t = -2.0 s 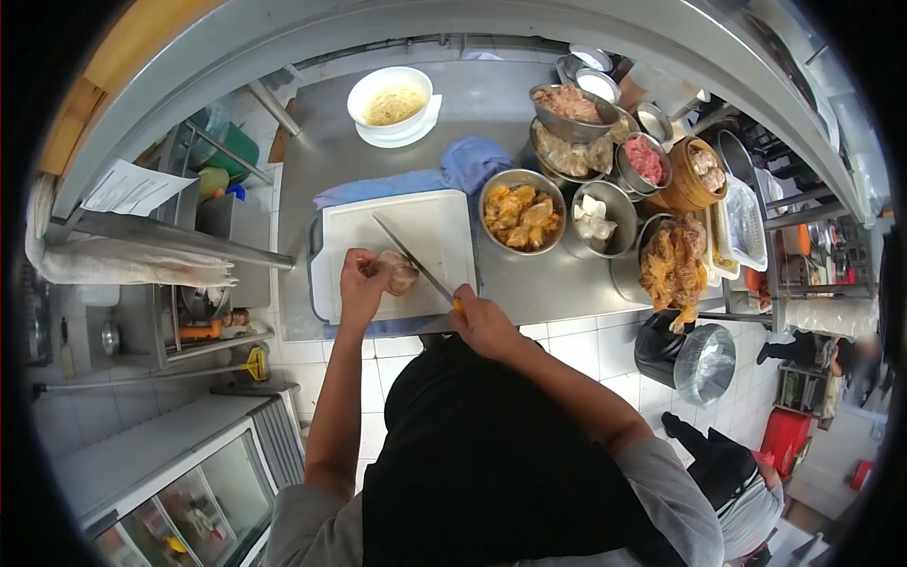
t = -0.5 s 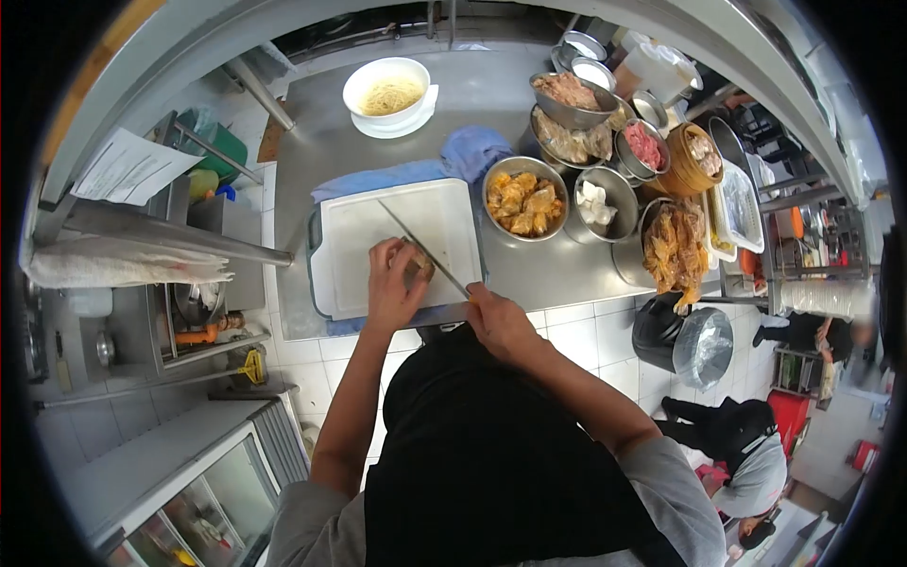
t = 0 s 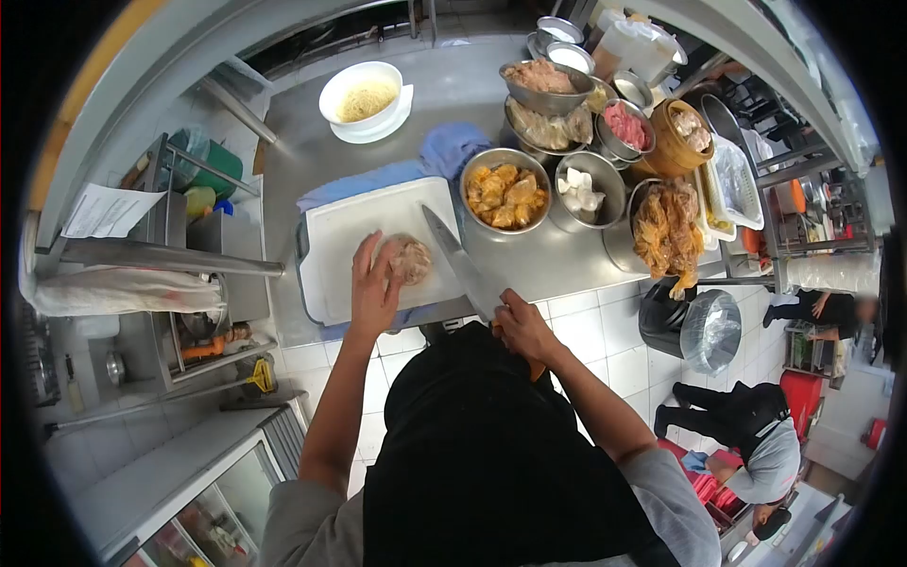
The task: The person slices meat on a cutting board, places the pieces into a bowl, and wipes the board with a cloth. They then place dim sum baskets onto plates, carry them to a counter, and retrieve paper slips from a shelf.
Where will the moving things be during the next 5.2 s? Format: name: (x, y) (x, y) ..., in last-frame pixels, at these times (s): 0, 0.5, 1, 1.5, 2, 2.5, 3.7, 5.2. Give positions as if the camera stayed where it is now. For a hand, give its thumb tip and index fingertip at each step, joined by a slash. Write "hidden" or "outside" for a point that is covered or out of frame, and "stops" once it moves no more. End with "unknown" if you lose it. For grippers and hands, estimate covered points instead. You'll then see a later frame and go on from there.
chef's knife with orange handle: (473, 283) (459, 276) (464, 313) (452, 318) (440, 289) (453, 270) (418, 294) (436, 287)
chunk of cooked meat: (408, 259) (417, 259) (416, 267) (415, 269) (415, 265) (420, 246) (394, 286) (408, 270)
left hand: (403, 269)/(393, 237) (432, 283)/(414, 243) (431, 291)/(418, 247) (422, 296)/(420, 250) (421, 289)/(414, 246) (420, 262)/(414, 216) (389, 294)/(385, 268) (413, 280)/(402, 249)
right hand: (499, 305)/(503, 307) (473, 283)/(479, 290) (483, 335)/(485, 334) (463, 340)/(470, 344) (452, 306)/(454, 311) (463, 297)/(471, 297) (443, 337)/(449, 316) (462, 333)/(470, 322)

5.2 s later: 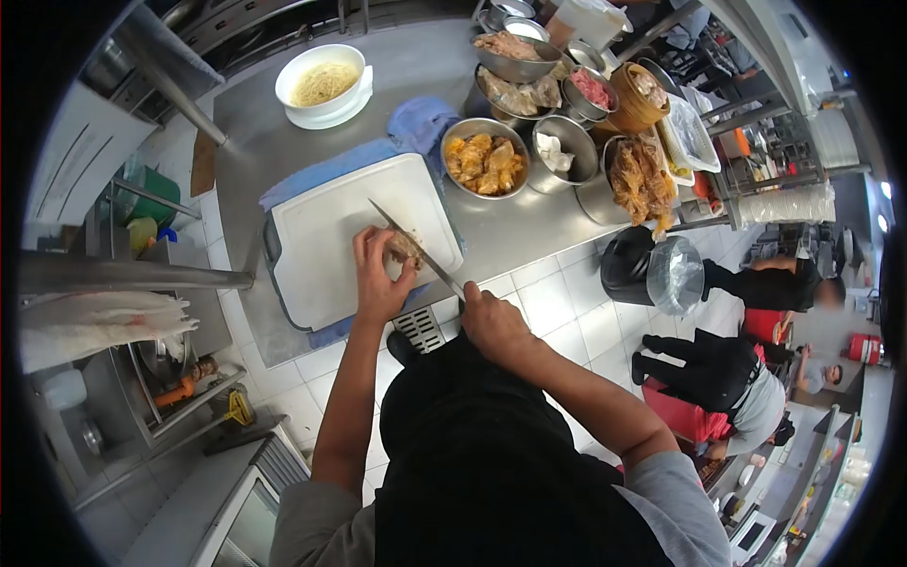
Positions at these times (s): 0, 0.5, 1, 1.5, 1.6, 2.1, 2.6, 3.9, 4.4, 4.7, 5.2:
chef's knife with orange handle: (432, 264) (428, 262) (415, 254) (441, 282) (437, 281) (410, 256) (437, 279) (434, 271) (431, 273) (441, 275) (443, 280)
right hand: (468, 306)/(474, 293) (461, 303)/(467, 290) (443, 285)/(445, 277) (478, 327)/(483, 321) (468, 319)/(474, 310) (442, 286)/(442, 279) (470, 313)/(472, 302) (472, 306)/(473, 294) (469, 307)/(472, 293) (479, 308)/(481, 300) (484, 313)/(485, 305)

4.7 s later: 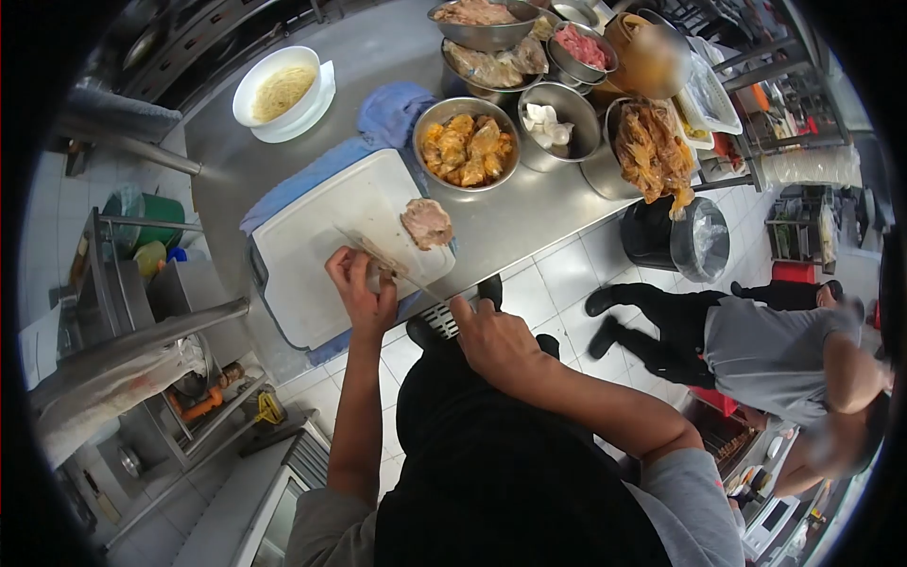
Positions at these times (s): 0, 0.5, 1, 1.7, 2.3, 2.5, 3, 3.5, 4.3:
chef's knife with orange handle: (424, 289) (428, 294) (428, 294) (403, 279) (407, 267) (432, 282) (425, 285) (401, 264) (414, 248)
right hand: (468, 320)/(470, 312) (475, 325)/(476, 317) (473, 327)/(476, 321) (449, 315)/(450, 306) (436, 299)/(443, 286) (466, 317)/(468, 306) (458, 321)/(460, 311) (435, 300)/(436, 291) (445, 284)/(446, 263)

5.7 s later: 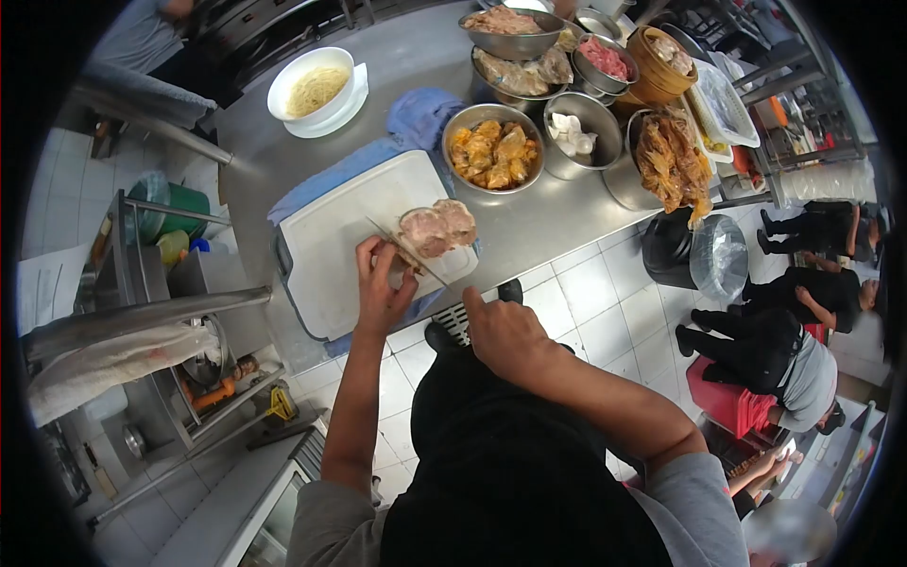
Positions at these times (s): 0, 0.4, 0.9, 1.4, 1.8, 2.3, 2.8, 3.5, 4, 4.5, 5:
chef's knife with orange handle: (441, 281) (432, 275) (419, 263) (414, 252) (453, 296) (429, 273) (415, 251) (500, 243) (532, 293) (555, 293) (584, 279)
chunk of cooked meat: (402, 262) (399, 260) (397, 257) (403, 253) (403, 257) (399, 255) (399, 248) (393, 276) (387, 277) (391, 279) hidden
left hand: (407, 270)/(397, 239) (407, 268)/(395, 237) (406, 266)/(393, 236) (407, 262)/(394, 233) (407, 266)/(397, 236) (406, 263)/(396, 234) (409, 259)/(396, 229) (383, 291)/(386, 266) (369, 295)/(374, 270) (390, 267)/(374, 255) (422, 232)/(407, 214)
right hand: (475, 319)/(479, 301) (467, 310)/(470, 300) (455, 295)/(456, 289) (446, 285)/(446, 278) (484, 333)/(490, 325) (461, 305)/(461, 301) (442, 284)/(442, 273) (520, 268)/(522, 253) (557, 322)/(558, 311) (581, 318)/(580, 305) (615, 301)/(618, 295)

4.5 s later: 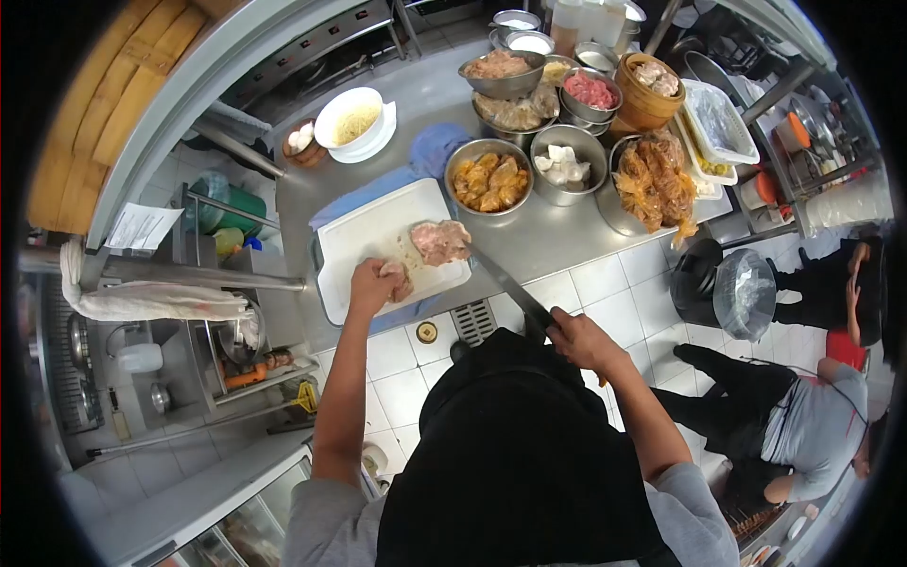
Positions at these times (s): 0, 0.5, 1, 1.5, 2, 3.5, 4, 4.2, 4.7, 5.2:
chef's knife with orange handle: (531, 305) (555, 295) (538, 282) (458, 270) (454, 289) (515, 311) (499, 307) (487, 304) (479, 303) (490, 318)
slices of cooked meat: (441, 241) (441, 243) (435, 242) (435, 242) (439, 241) (439, 243) (438, 247) (428, 247) (372, 190) (364, 116)
left hand: (398, 273)/(388, 263) (427, 246)/(417, 231) (411, 242)/(403, 232) (407, 254)/(410, 246) (404, 253)/(410, 246) (419, 252)/(421, 222) (435, 253)/(438, 227) (424, 250)/(425, 230) (368, 180)/(368, 168) (336, 115)/(332, 113)
right hand: (553, 329)/(556, 318) (587, 316)/(593, 310) (572, 300)/(572, 302) (467, 276)/(460, 245) (467, 298)/(459, 267) (526, 332)/(528, 303) (516, 328)/(512, 299) (505, 325)/(501, 296) (489, 321)/(487, 289) (499, 336)/(499, 307)

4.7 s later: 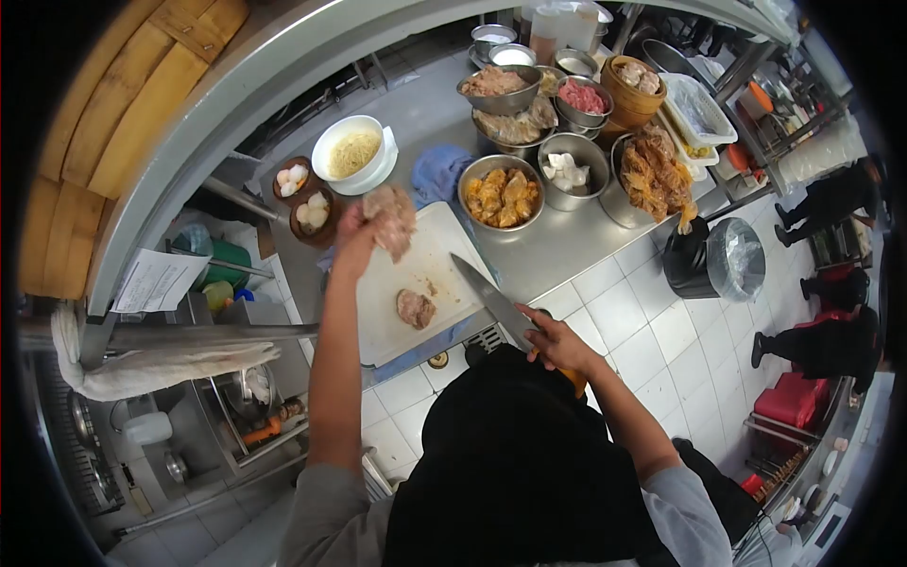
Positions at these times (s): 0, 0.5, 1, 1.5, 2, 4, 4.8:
chef's knife with orange handle: (512, 318) (525, 330) (474, 291) (429, 267) (442, 269) stops
chunk of cooked meat: (414, 309) (414, 309) (409, 308) (411, 310) (513, 156) hidden hidden
slices of cooked meat: (388, 220) (360, 145) stops
left hand: (385, 210)/(382, 197) (330, 147)/(324, 146) (417, 315)/(389, 290) (433, 307)/(411, 299) (498, 150)/(488, 147) (334, 317)/(330, 310) (259, 172)/(274, 168)
right hand: (531, 332)/(521, 302) (543, 345)/(536, 317) (501, 311)/(500, 297) (456, 282)/(452, 263) (566, 279)/(564, 261) (425, 310)/(426, 307) (424, 315)/(436, 308)

